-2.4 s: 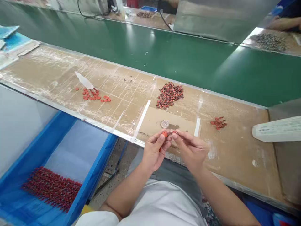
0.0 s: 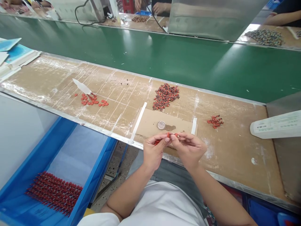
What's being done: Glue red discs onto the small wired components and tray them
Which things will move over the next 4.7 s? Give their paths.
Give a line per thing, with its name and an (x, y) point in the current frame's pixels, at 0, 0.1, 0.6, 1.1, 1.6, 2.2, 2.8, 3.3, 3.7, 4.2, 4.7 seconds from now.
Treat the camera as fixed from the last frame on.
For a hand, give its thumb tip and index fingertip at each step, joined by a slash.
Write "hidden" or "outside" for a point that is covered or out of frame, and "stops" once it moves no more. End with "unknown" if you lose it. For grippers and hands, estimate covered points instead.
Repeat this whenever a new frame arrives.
red and black wired component: (174, 135) (176, 135) (179, 134) (182, 136) (184, 139) (186, 143) stops
red disc: (168, 135) (169, 135) (172, 134) (176, 137) (177, 139) (178, 145) (180, 152) (181, 152) (182, 152) (182, 153) (181, 151)
handful of red discs: (157, 143) (157, 142) (161, 142) (162, 145) (164, 147) (164, 150) stops
left hand: (169, 138)/(167, 136) (171, 139)/(168, 135) (174, 138)/(172, 135) (177, 142)/(174, 139) (178, 145)/(175, 141) (178, 150)/(174, 145) (178, 152)/(174, 149) (180, 152)/(174, 149) (181, 152)/(174, 149) (182, 153)/(175, 149) (181, 151)/(173, 147)
right hand: (172, 136)/(175, 134) (173, 136)/(176, 134) (176, 136)/(180, 133) (179, 137)/(183, 135) (180, 142)/(187, 139) (183, 147)/(193, 141) (183, 151)/(192, 130) (182, 150)/(186, 130) (184, 150)/(189, 127) (184, 151)/(187, 131) (183, 150)/(186, 126)

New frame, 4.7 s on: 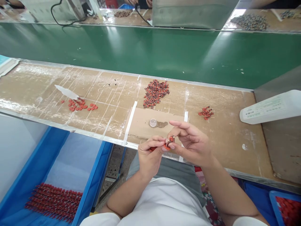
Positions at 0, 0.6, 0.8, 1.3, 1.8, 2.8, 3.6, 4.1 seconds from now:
red and black wired component: (171, 140) (171, 141) (171, 141) (173, 140) (178, 140) (214, 119) stops
red disc: (167, 148) (168, 148) (168, 148) (168, 146) (172, 146) (210, 121) stops
handful of red discs: (153, 149) (153, 149) (154, 148) (155, 148) (159, 146) (165, 144) (163, 149) (163, 146)
left hand: (169, 148)/(161, 144) (169, 149)/(161, 145) (169, 149)/(162, 145) (170, 148)/(164, 143) (174, 146)/(168, 141) (162, 128)/(175, 127) (167, 136)/(177, 135) (174, 148)/(173, 138)
right hand: (171, 146)/(171, 122) (170, 148)/(168, 124) (171, 147)/(169, 125) (173, 146)/(178, 128) (177, 144)/(184, 123) (215, 124)/(231, 114) (183, 159)/(174, 155) (183, 156)/(176, 154)

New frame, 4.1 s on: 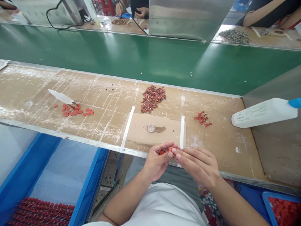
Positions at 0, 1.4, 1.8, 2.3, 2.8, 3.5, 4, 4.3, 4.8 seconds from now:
red and black wired component: hidden hidden (169, 88) (175, 88) (174, 118) (156, 123) (155, 124) (154, 125) (157, 122)
red disc: (171, 149) (140, 136) (138, 135) (139, 137) (142, 137) (145, 138) stops
handful of red discs: (162, 153) (136, 149) (135, 148) hidden hidden hidden hidden hidden hidden
left hand: (174, 154)/(172, 144) (138, 137)/(139, 133) (136, 136)/(137, 133) (137, 137)/(137, 133) (140, 138)/(140, 134) (144, 140)/(144, 135) stops
right hand: (182, 162)/(176, 160) (165, 88)/(160, 88) (170, 91)/(166, 88) (174, 91)/(172, 86) (170, 120)/(170, 116) (156, 125)/(153, 122) (155, 126)/(152, 123) (154, 126)/(151, 124) (156, 123)/(158, 119)

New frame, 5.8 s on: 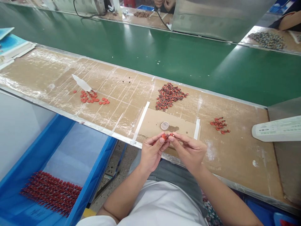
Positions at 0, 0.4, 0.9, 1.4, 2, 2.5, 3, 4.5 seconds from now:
red and black wired component: (170, 135) (170, 135) (171, 136) (178, 139) (181, 140) (183, 139) (186, 140) (190, 141)
red disc: (164, 136) (164, 137) (165, 137) (170, 139) (173, 138) (174, 138) (177, 139) (179, 142)
handful of red discs: hidden hidden hidden hidden (162, 146) (162, 144) (164, 146) (167, 149)
left hand: (164, 138)/(164, 133) (163, 138)/(162, 134) (166, 140)/(164, 135) (172, 142)/(169, 136) (176, 143)/(174, 138) (176, 143)/(175, 139) (179, 145)/(178, 141) (182, 148)/(181, 143)
right hand: (171, 140)/(174, 134) (170, 141)/(172, 134) (170, 142)/(172, 136) (175, 143)/(179, 138) (177, 143)/(182, 139) (177, 142)/(181, 139) (180, 141)/(184, 139) (183, 144)/(190, 140)

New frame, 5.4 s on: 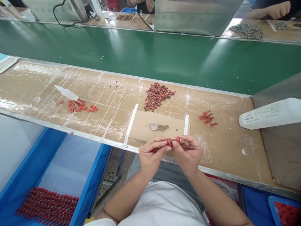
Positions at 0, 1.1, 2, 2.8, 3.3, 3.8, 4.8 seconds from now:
red and black wired component: (176, 140) (220, 130) stops
red disc: (169, 143) (216, 131) stops
red disc: hidden hidden (171, 145) (163, 143) (153, 143) stops
handful of red discs: (155, 150) (160, 148) (162, 155) hidden hidden hidden (147, 155)
left hand: (171, 148)/(167, 142) (159, 133)/(171, 131) (167, 142)/(174, 140) (162, 143)/(163, 140) (154, 145)/(153, 140) stops
right hand: (172, 142)/(177, 137) (205, 146)/(209, 139) (180, 154)/(178, 150) (170, 149)/(166, 143) (173, 92)/(175, 92) (172, 93)/(175, 96) (171, 93)/(174, 92)

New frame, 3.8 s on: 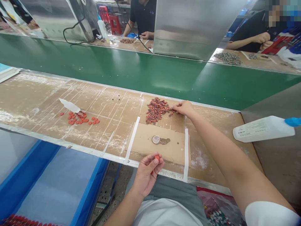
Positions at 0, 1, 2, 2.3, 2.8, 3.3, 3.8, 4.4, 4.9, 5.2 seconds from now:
red and black wired component: hidden (173, 108) (179, 117) (178, 119) (176, 116) (178, 122) (164, 134) (161, 135) stops
right hand: (171, 108)/(174, 110) (170, 107)/(173, 107) (176, 120)/(176, 118) (176, 119)/(176, 120) (172, 120)/(173, 118) (172, 123)/(173, 121) (163, 134)/(163, 131) (161, 137)/(160, 133) stops

